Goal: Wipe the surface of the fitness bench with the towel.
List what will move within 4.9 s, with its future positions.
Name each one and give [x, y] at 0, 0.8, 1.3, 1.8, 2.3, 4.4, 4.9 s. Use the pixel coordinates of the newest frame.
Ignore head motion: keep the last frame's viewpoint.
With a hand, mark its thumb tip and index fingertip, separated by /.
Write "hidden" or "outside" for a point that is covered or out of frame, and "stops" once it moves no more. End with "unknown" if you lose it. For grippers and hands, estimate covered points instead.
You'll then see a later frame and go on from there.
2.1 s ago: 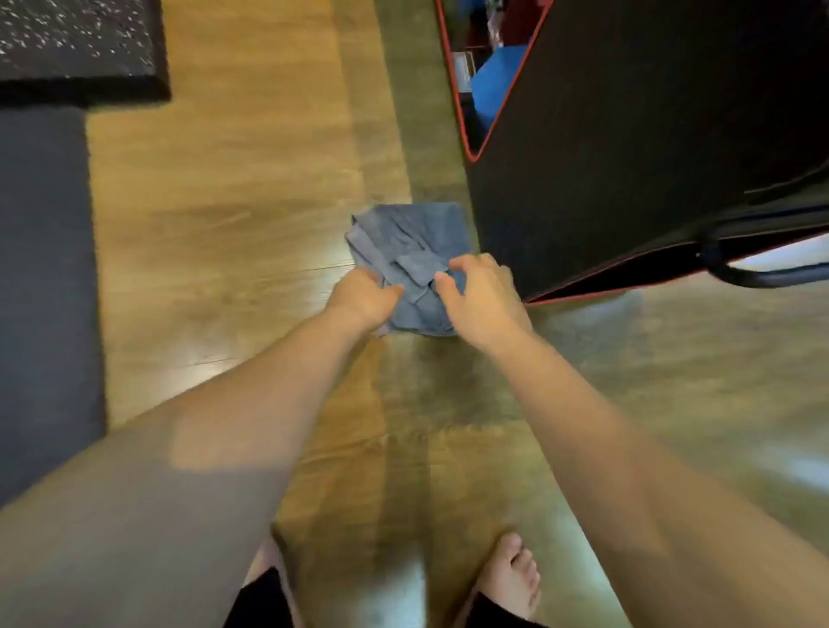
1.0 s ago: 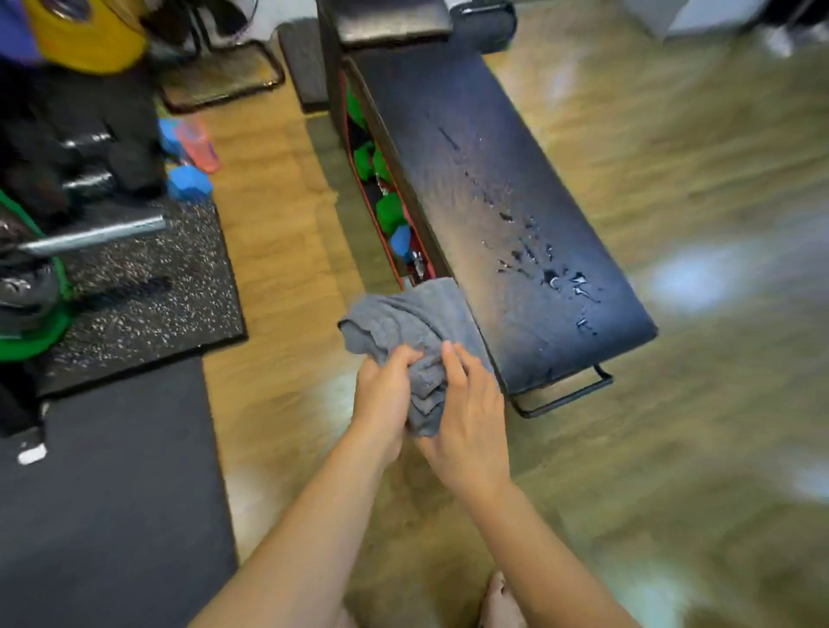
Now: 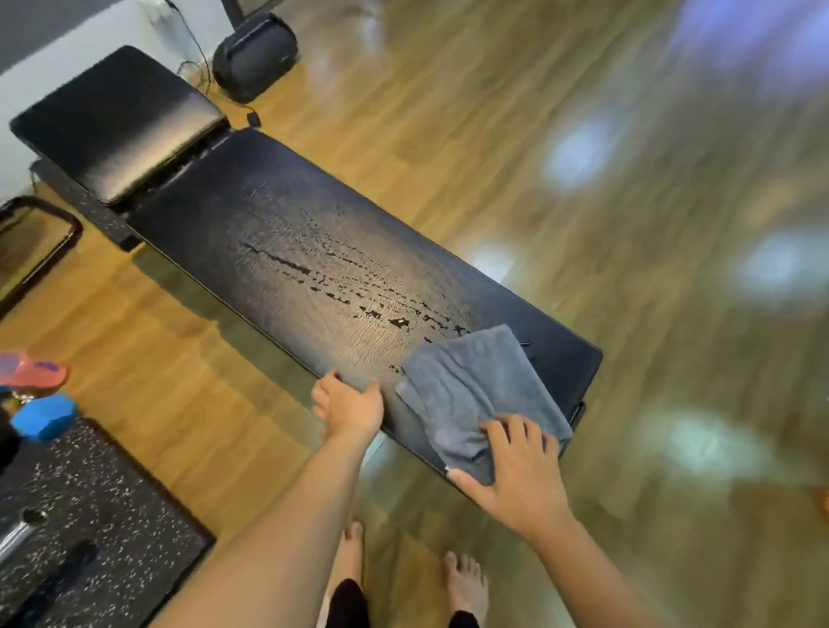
gray towel: [482, 399] [501, 370] [473, 443] [513, 350] [516, 421] [462, 425] [491, 329]
left hand: [373, 379]/[334, 375] [401, 403]/[369, 317] [400, 402]/[373, 317] [299, 364]/[334, 361] [307, 381]/[306, 391] unknown
right hand: [452, 473]/[483, 438] [462, 357]/[506, 326] [437, 460]/[459, 424] [481, 331]/[507, 308] [491, 421]/[509, 395] [430, 443]/[449, 401] [461, 308]/[486, 289]

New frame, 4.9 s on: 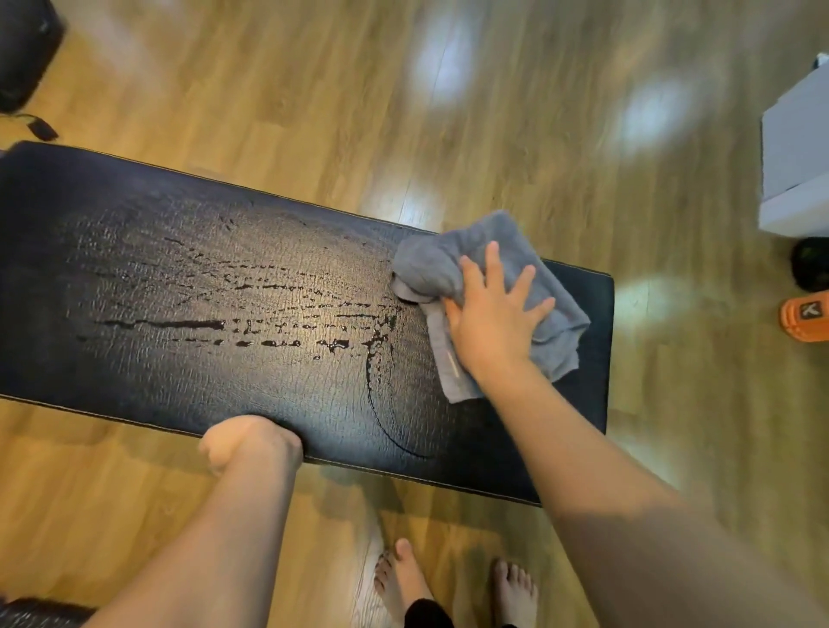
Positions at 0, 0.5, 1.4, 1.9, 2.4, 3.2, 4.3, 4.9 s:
gray towel: [490, 303] [526, 416] [509, 362] [340, 387] [404, 280] [392, 299] [238, 249] [337, 301]
right hand: [443, 292]/[462, 256] [500, 449]/[495, 406] [473, 363]/[481, 328] [305, 431]/[305, 386] [366, 269]/[381, 236] [357, 298]/[371, 262] [204, 257]/[204, 222] [308, 316]/[315, 275]

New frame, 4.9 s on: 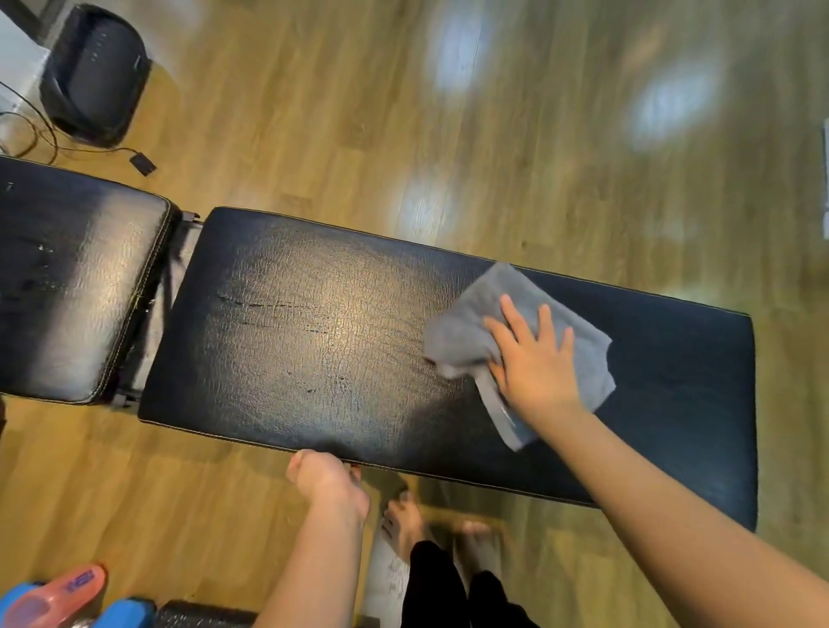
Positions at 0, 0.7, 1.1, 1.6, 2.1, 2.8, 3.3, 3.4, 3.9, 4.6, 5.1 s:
gray towel: [519, 350] [525, 411] [428, 307] [497, 415] [367, 319] [419, 290] [344, 417] [384, 400] [246, 287] [304, 265] [285, 403]
left hand: [321, 452]/[318, 434] [321, 457]/[325, 435] [318, 455]/[318, 444] [274, 462]/[278, 440] [265, 449]/[270, 431] [242, 447]/[251, 435] [176, 445]/[191, 424] [169, 443]/[179, 423] [163, 435]/[179, 424] [150, 432]/[169, 426] [122, 434]/[173, 420]
right hand: [493, 363]/[493, 325] [504, 444]/[492, 405] [396, 308]/[395, 279] [479, 454]/[465, 411] [332, 336]/[331, 301] [387, 282]/[394, 256] [338, 468]/[309, 418] [383, 454]/[351, 401] [227, 296]/[209, 266] [280, 262]/[276, 238] [274, 447]/[254, 419]

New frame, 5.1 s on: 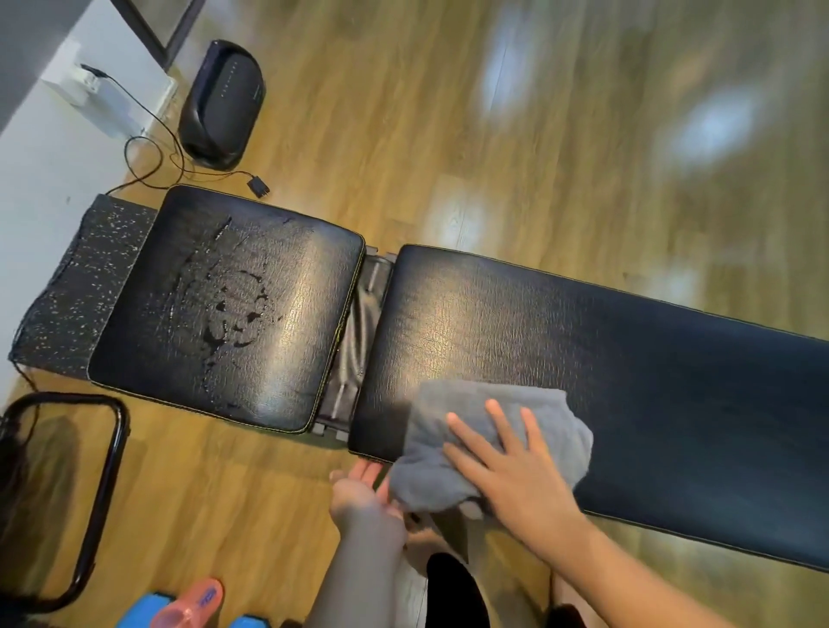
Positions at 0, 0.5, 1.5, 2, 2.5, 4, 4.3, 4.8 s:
gray towel: [492, 443] [448, 315] [477, 383] [471, 430] [255, 381] [160, 276] [237, 350] [268, 298]
left hand: [343, 467]/[373, 452] [340, 466]/[369, 459] [364, 460]/[375, 448] [226, 434]/[235, 429] [94, 404]/[154, 394] [56, 413]/[138, 397] [50, 412]/[141, 390] [59, 403]/[140, 392]
right hand: [490, 488]/[459, 456] [429, 321]/[413, 290] [462, 431]/[442, 386] [449, 484]/[436, 425] [241, 431]/[222, 383] [138, 321]/[129, 288] [230, 379]/[214, 362] [259, 326]/[246, 283]

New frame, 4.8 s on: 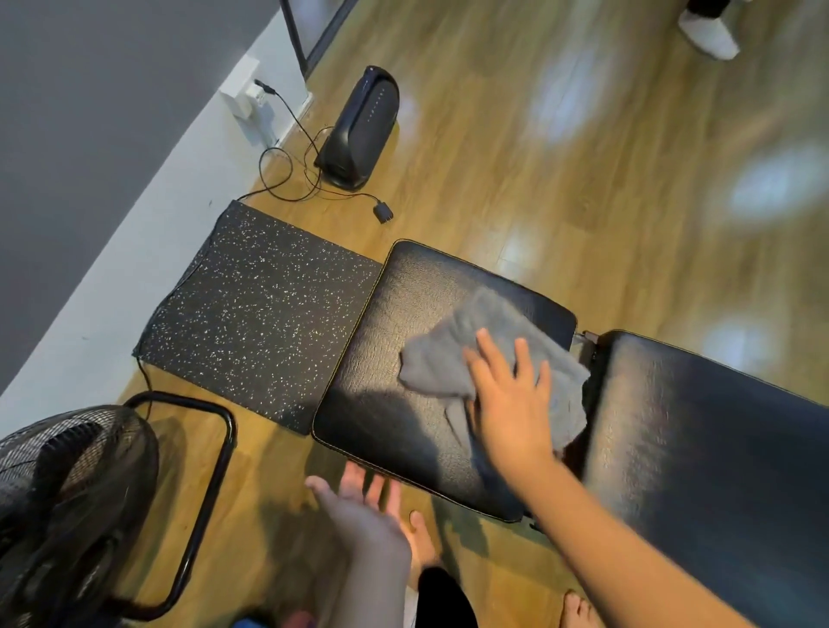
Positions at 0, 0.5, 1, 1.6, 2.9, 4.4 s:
gray towel: [495, 375] [474, 352] [452, 461] [432, 308] [506, 399] [485, 459]
left hand: [316, 472]/[359, 456] [313, 475]/[359, 459] [304, 472]/[368, 450] [307, 475]/[359, 462] [311, 459]/[357, 455] [319, 428]/[331, 397]
right hand: [480, 402]/[473, 356] [463, 358]/[448, 326] [445, 507]/[426, 477] [416, 316]/[401, 287] [506, 423]/[484, 380] [478, 505]/[459, 478]

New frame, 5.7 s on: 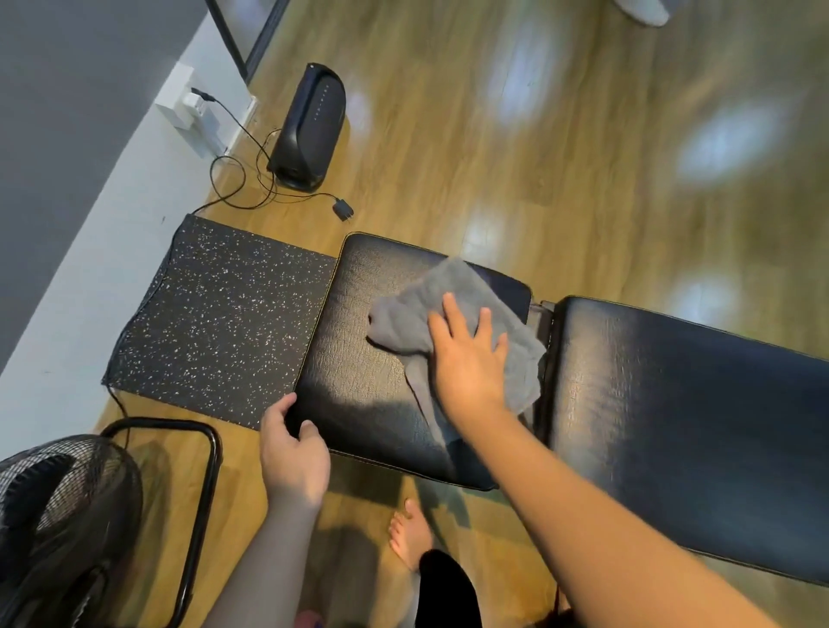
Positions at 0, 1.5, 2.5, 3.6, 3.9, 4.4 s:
gray towel: [457, 342] [634, 413] [743, 516] [791, 380] [772, 537] [776, 390]
left hand: [304, 420]/[293, 392] [487, 476]/[476, 401] [621, 493]/[604, 413] [684, 486]/[653, 406] [664, 499]/[648, 410] [651, 484]/[641, 412]
right hand: [452, 348]/[438, 317] [630, 454]/[602, 416] [740, 555]/[704, 515] [760, 387]/[755, 359] [764, 572]/[736, 544] [733, 398]/[737, 369]

